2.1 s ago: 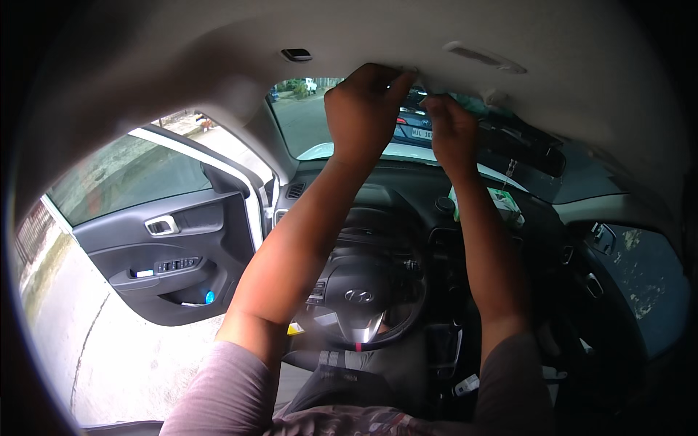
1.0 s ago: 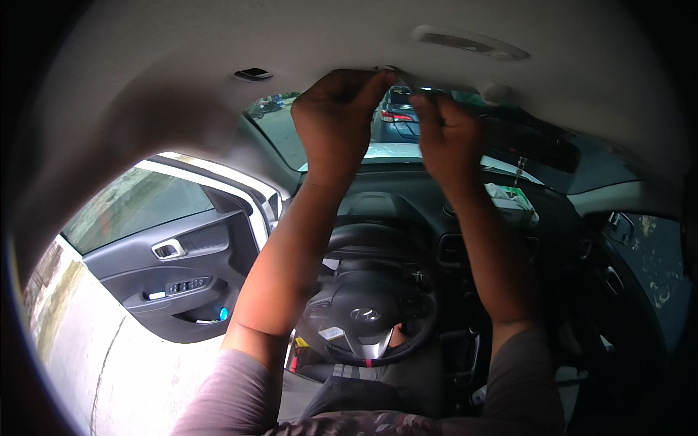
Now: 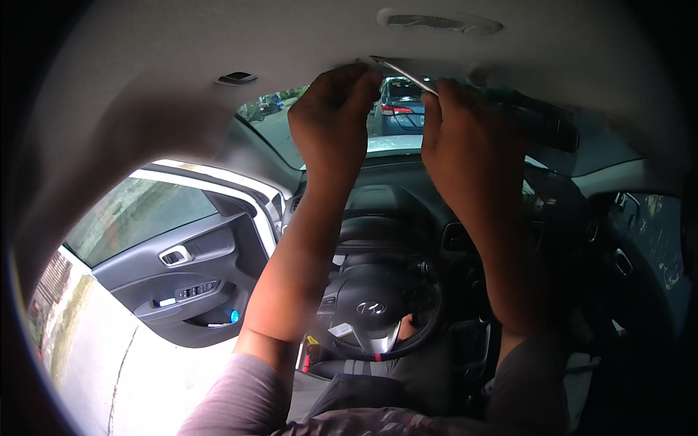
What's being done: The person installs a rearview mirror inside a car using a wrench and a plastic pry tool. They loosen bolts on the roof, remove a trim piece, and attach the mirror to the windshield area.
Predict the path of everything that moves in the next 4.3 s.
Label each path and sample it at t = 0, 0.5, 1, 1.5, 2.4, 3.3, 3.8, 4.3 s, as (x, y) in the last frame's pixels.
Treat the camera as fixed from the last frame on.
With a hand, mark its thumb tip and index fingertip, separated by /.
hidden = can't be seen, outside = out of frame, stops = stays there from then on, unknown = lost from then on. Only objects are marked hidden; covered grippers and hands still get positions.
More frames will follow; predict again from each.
metal pry tool: (423, 85) (438, 79) (483, 171) (499, 222) (449, 233) (472, 236) stops
left hand: (376, 78)/(365, 72) (376, 71)/(373, 71) (369, 67)/(355, 72) (362, 64)/(353, 72) (364, 80)/(342, 71) (374, 60)/(362, 65) (369, 60)/(373, 62) (353, 75)/(359, 71)
right hand: (427, 100)/(442, 108) (464, 113)/(470, 106) (498, 203)/(497, 181) (513, 248)/(510, 230) (468, 254)/(463, 241) (487, 258)/(480, 244) (491, 259)/(484, 243) (485, 257)/(479, 245)

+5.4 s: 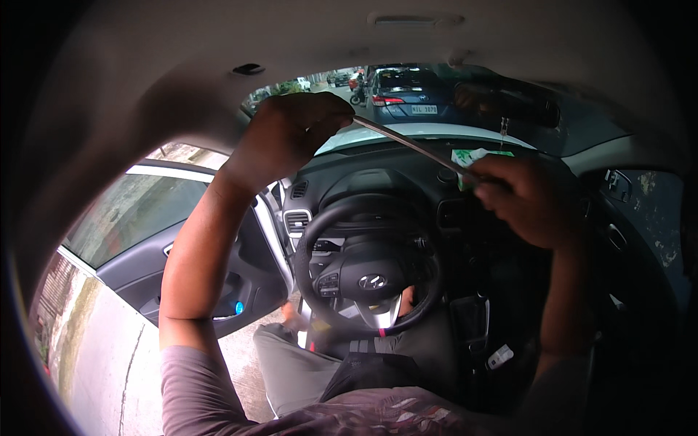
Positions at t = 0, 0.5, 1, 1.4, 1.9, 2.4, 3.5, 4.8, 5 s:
metal pry tool: (431, 156) (492, 133) (473, 108) (483, 99) (478, 90) (472, 89) (469, 61) (428, 91) (422, 92)
left hand: (339, 120)/(346, 112) (356, 115)/(358, 54) (337, 106)/(357, 49) (341, 109)/(364, 51) (347, 111)/(357, 69) (359, 109)/(387, 55) (352, 101)/(370, 45) (346, 105)/(363, 48) (346, 108)/(362, 51)
right hand: (482, 189)/(476, 180) (540, 172)/(528, 144) (517, 150)/(503, 121) (533, 153)/(522, 126) (532, 140)/(523, 116) (528, 139)/(518, 115) (533, 96)/(523, 78) (485, 145)/(476, 129) (480, 148)/(471, 130)

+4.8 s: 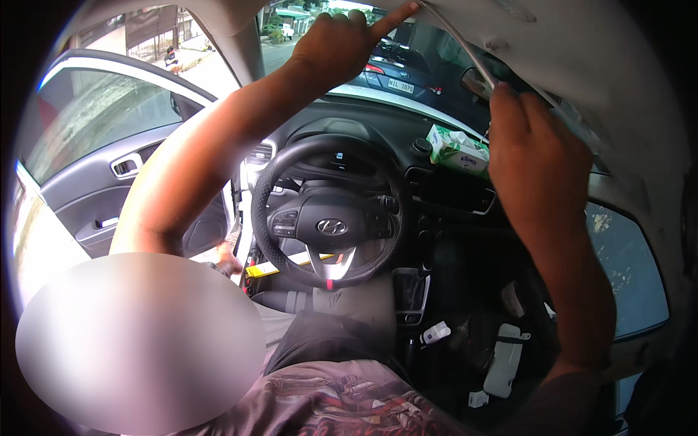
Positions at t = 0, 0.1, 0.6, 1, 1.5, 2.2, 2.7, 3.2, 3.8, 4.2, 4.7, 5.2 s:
metal pry tool: (471, 54) (468, 53) (462, 50) (459, 33) (451, 28) (458, 23) (463, 19) (454, 22) (463, 21) (461, 22) (450, 11) (438, 21)
left hand: (361, 44)/outside (360, 46)/(404, 2) (362, 37)/(413, 8) (376, 51)/(412, 2) (421, 52)/(414, 4) (425, 28)/(410, 11) (431, 12)/(421, 14) (432, 16)/(418, 13) (422, 14)/(406, 8) (417, 22)/outside (413, 32)/outside (404, 27)/(409, 2)
right hand: (503, 117)/(502, 101) (499, 116)/(499, 99) (485, 97)/(482, 67) (468, 56)/(460, 32) (463, 52)/(455, 31) (475, 47)/(465, 28) (478, 34)/(469, 23) (470, 48)/(467, 35) (481, 44)/(485, 42) (474, 40)/(473, 28) (477, 31)/(471, 23) (456, 54)/(458, 43)

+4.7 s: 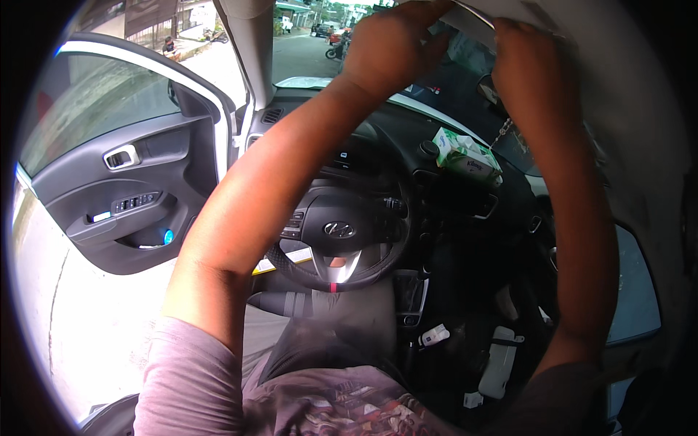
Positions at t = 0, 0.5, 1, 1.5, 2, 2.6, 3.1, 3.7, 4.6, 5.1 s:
metal pry tool: (483, 19) (469, 26) (484, 36) (469, 29) (454, 31) (446, 27) (448, 26) (448, 21) (452, 27) (469, 29)
left hand: (444, 35)/(448, 2) (435, 29)/(442, 4) (431, 24)/(445, 0) (410, 17)/outside (410, 15)/outside (412, 9)/outside (408, 7)/outside (410, 8)/outside (412, 1)/outside outside
right hand: (509, 42)/(502, 32) (485, 62)/(486, 52) (493, 58)/(489, 52) (475, 46)/(470, 39) (456, 50)/(454, 52) (448, 45)/(442, 47) (450, 43)/(445, 46) (453, 39)/(447, 42) (439, 61)/(450, 60) (452, 69)/(468, 62)

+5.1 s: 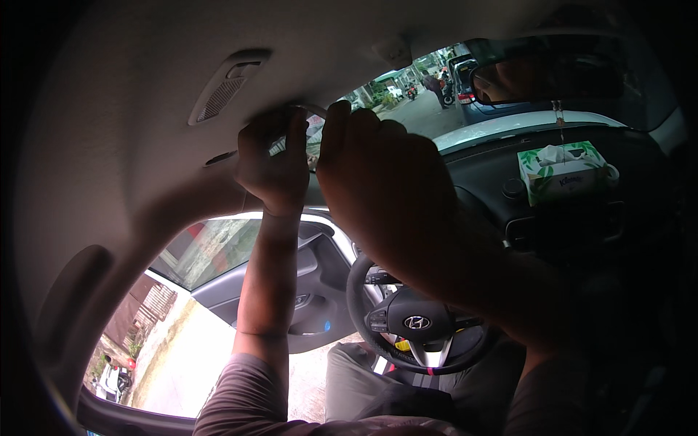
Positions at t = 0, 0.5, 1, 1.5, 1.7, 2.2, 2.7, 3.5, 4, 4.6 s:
metal pry tool: (318, 111) (438, 80) (467, 117) (447, 303) (474, 344) (498, 285) (395, 134) (304, 92) (286, 105) hidden
left hand: (302, 116)/(282, 114) (303, 120)/(283, 106) (311, 111)/(295, 106) (323, 95)/(337, 94) (321, 94)/(333, 95) (458, 284)/(471, 238) (365, 125)/(375, 114) (339, 84)/(352, 88) (346, 89)/(350, 89) (362, 115)/(361, 100)
right hand: (354, 159)/(359, 136) (325, 138)/(329, 130) (355, 162)/(357, 152) (483, 329)/(484, 316) (492, 369)/(489, 356) (521, 318)/(527, 309) (567, 226)/(550, 174) (354, 68)/(362, 39) (315, 89)/(315, 62) (557, 381)/(581, 360)

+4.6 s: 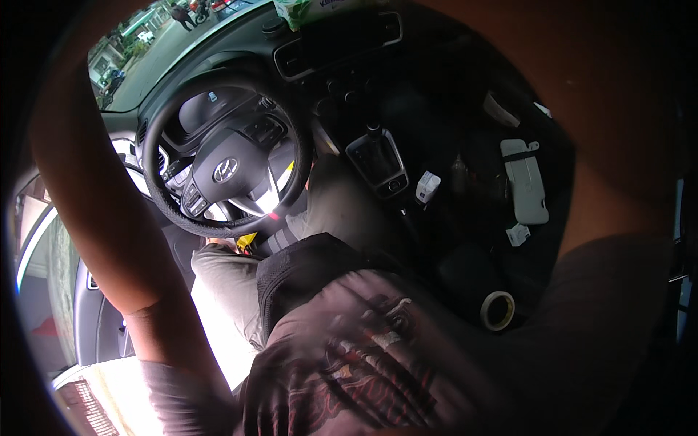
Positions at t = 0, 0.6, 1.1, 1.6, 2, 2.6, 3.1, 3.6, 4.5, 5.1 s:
metal pry tool: hidden hidden hidden hidden hidden hidden hidden hidden (196, 40) (442, 107)
right hand: outside (111, 27)/(152, 9) unknown

